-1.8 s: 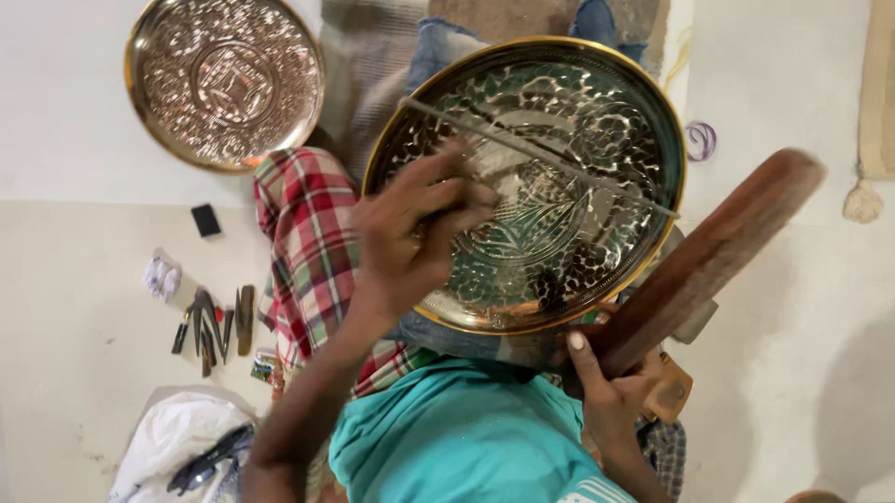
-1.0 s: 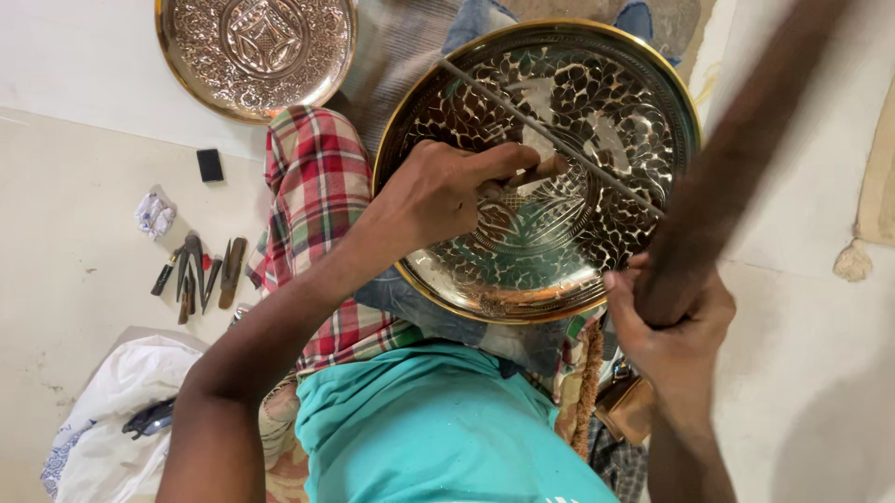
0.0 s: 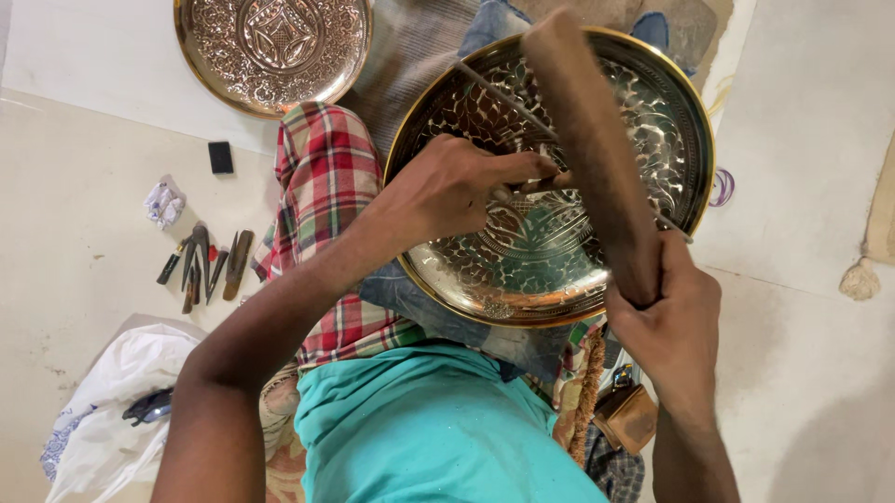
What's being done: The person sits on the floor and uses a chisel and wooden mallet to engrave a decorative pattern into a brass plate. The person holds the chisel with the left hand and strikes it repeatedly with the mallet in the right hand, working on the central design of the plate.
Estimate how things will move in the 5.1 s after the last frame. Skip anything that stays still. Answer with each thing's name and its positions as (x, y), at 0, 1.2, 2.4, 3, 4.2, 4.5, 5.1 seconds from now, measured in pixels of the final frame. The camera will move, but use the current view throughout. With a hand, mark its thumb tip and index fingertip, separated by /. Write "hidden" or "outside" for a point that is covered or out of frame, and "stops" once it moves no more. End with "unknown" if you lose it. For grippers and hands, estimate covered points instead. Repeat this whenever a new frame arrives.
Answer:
wooden mallet: (597, 156) (760, 162) (716, 159) (585, 147) (677, 192) (633, 257) (677, 277)
small metal chisel: (545, 182) (547, 187) (548, 185) (545, 185) (553, 202) (538, 204) (300, 209)
left hand: (483, 190)/(549, 165) (477, 193)/(540, 174) (473, 183)/(543, 169) (477, 189)/(543, 173) (469, 196)/(546, 182) (474, 165)/(528, 171) (327, 203)/(307, 175)
right hand: (610, 278)/(630, 253) (603, 272)/(631, 257) (594, 275)/(623, 259) (590, 280)/(609, 258) (577, 288)/(604, 280) (567, 337)/(595, 321) (565, 320)/(583, 324)

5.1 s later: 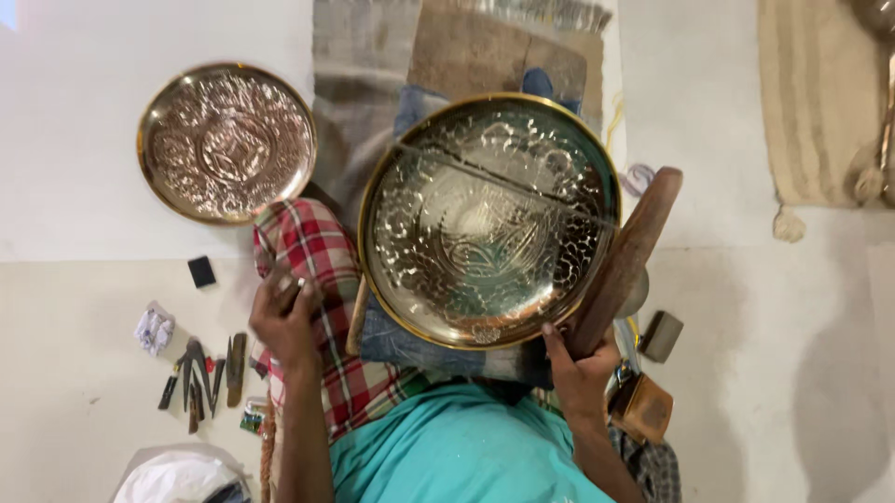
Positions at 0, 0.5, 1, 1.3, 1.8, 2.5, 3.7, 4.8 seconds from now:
wooden mallet: (625, 263) (716, 152) (653, 212) (700, 190) (586, 269) (499, 238) (513, 238) (500, 230)
small metal chisel: (287, 295) (272, 303) (289, 279) (455, 251) (492, 272) (479, 287) (488, 273) (491, 270)
left hand: (310, 283)/(286, 264) (294, 303)/(277, 291) (328, 295)/(289, 270) (477, 271)/(468, 242) (481, 272)/(487, 257) (467, 288)/(478, 276) (468, 283)/(482, 257) (468, 297)/(488, 253)
right hand: (547, 327)/(564, 326) (609, 251)/(647, 230) (581, 286)/(606, 278) (599, 261)/(625, 242) (598, 331)/(612, 296) (609, 290)/(579, 238) (623, 298)/(570, 232) (605, 287)/(569, 233)

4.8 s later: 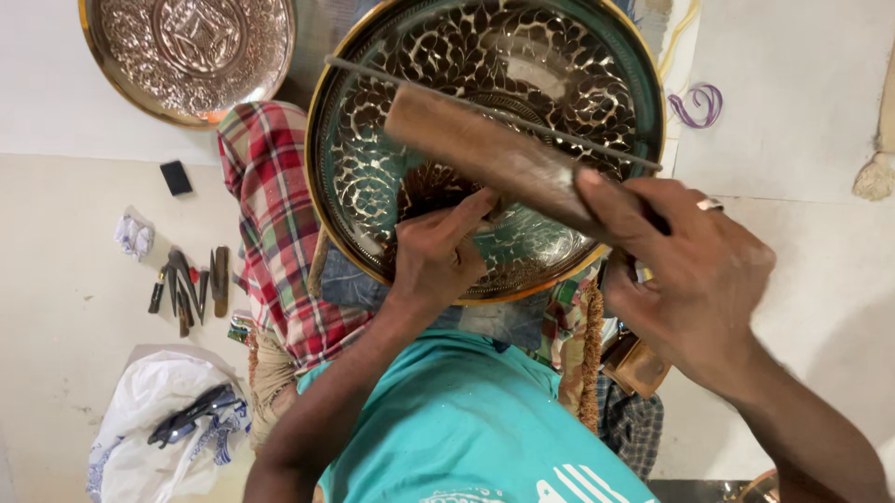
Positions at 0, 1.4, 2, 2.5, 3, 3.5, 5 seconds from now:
wooden mallet: (503, 161) (633, 152) (588, 178) (583, 191) (565, 203) (609, 205) (613, 243)
small metal chisel: (491, 208) (515, 201) (523, 207) (523, 210) (516, 211) (516, 211) (517, 220)
left hand: (461, 237)/(488, 187) (463, 236)/(503, 189) (461, 240)/(507, 192) (458, 243)/(507, 196) (459, 241)/(506, 194) (452, 247)/(501, 198) (444, 247)/(509, 207)
right hand: (627, 247)/(591, 175) (616, 238)/(668, 156) (617, 271)/(655, 193) (609, 280)/(637, 215) (600, 283)/(627, 216) (603, 284)/(645, 223) (583, 297)/(641, 247)

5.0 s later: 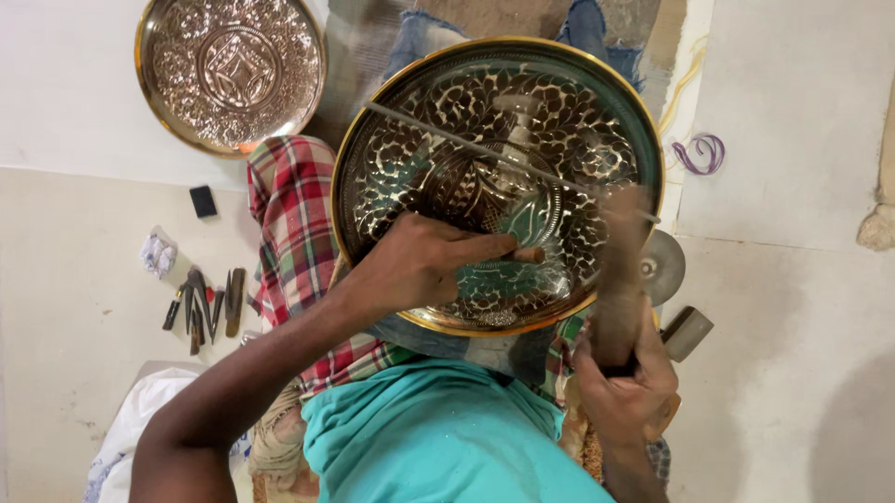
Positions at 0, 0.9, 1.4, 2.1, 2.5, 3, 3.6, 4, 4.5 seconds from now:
wooden mallet: (618, 279) (594, 282) (596, 278) (624, 285) (634, 275) (582, 265) (576, 267) (578, 258) (631, 264)
left hand: (453, 278)/(517, 242) (455, 270)/(518, 241) (455, 266)/(518, 242) (447, 254)/(523, 235) (451, 259)/(526, 234) (447, 252)/(524, 227) (446, 246)/(522, 230) (441, 246)/(518, 226) (445, 237)/(518, 226)
right hand: (589, 332)/(646, 285) (580, 342)/(617, 303) (580, 334)/(610, 294) (577, 338)/(618, 297) (587, 330)/(646, 286) (565, 337)/(606, 284) (563, 335)/(616, 285) (558, 335)/(600, 276) (566, 324)/(633, 283)

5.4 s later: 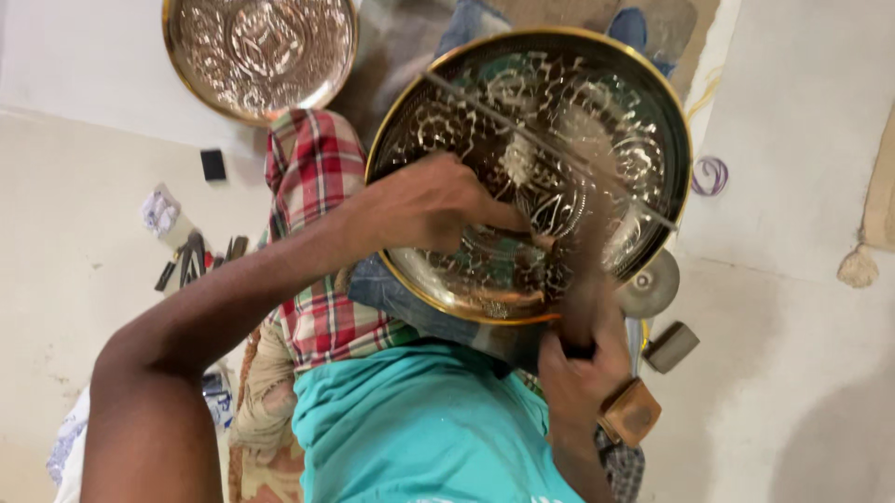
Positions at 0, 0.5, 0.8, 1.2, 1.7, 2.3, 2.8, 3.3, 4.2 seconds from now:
wooden mallet: (590, 251) (580, 247) (651, 280) (598, 262) (629, 288) (621, 275) (618, 278) (556, 251) (616, 288)
small metal chisel: (534, 239) (529, 237) (529, 240) (528, 240) (524, 239) (523, 233) (524, 232) (518, 230) (525, 228)
left hand: (457, 231)/(530, 225) (449, 227)/(532, 219) (452, 226)/(532, 224) (450, 221)/(524, 227) (453, 219)/(530, 221) (441, 215)/(519, 219) (438, 216)/(517, 215) (443, 211)/(524, 217) (440, 210)/(516, 208)
right hand: (559, 325)/(594, 276) (546, 325)/(596, 284) (549, 327)/(621, 296) (543, 327)/(611, 289) (555, 329)/(630, 299) (556, 328)/(623, 293) (553, 325)/(610, 290) (535, 333)/(579, 279) (551, 320)/(616, 290)

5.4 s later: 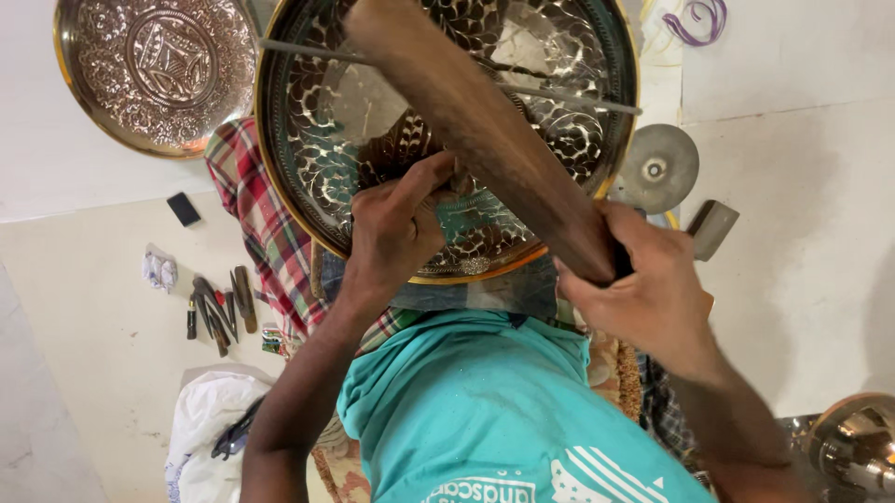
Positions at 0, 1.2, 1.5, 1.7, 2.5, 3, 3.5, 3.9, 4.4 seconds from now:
wooden mallet: (487, 137) (482, 94) (471, 117) (481, 111) (562, 119) (549, 136) (441, 109) (434, 100) (486, 118)
small metal chisel: (459, 179) (472, 169) (468, 174) (475, 172) (494, 177) (452, 163) (447, 174) (447, 177) (463, 175)
left hand: (417, 188)/(452, 151) (420, 193)/(453, 155) (422, 202)/(455, 158) (424, 201)/(459, 163) (429, 207)/(477, 165) (410, 183)/(440, 148) (404, 197)/(437, 163) (405, 197)/(434, 169) (406, 208)/(441, 161)
right hand: (567, 269)/(580, 227) (590, 221)/(609, 180) (607, 236)/(609, 179) (605, 237)/(611, 186) (587, 240)/(607, 196) (546, 275)/(562, 236) (590, 233)/(604, 179) (573, 234)/(590, 189) (570, 244)/(582, 208)

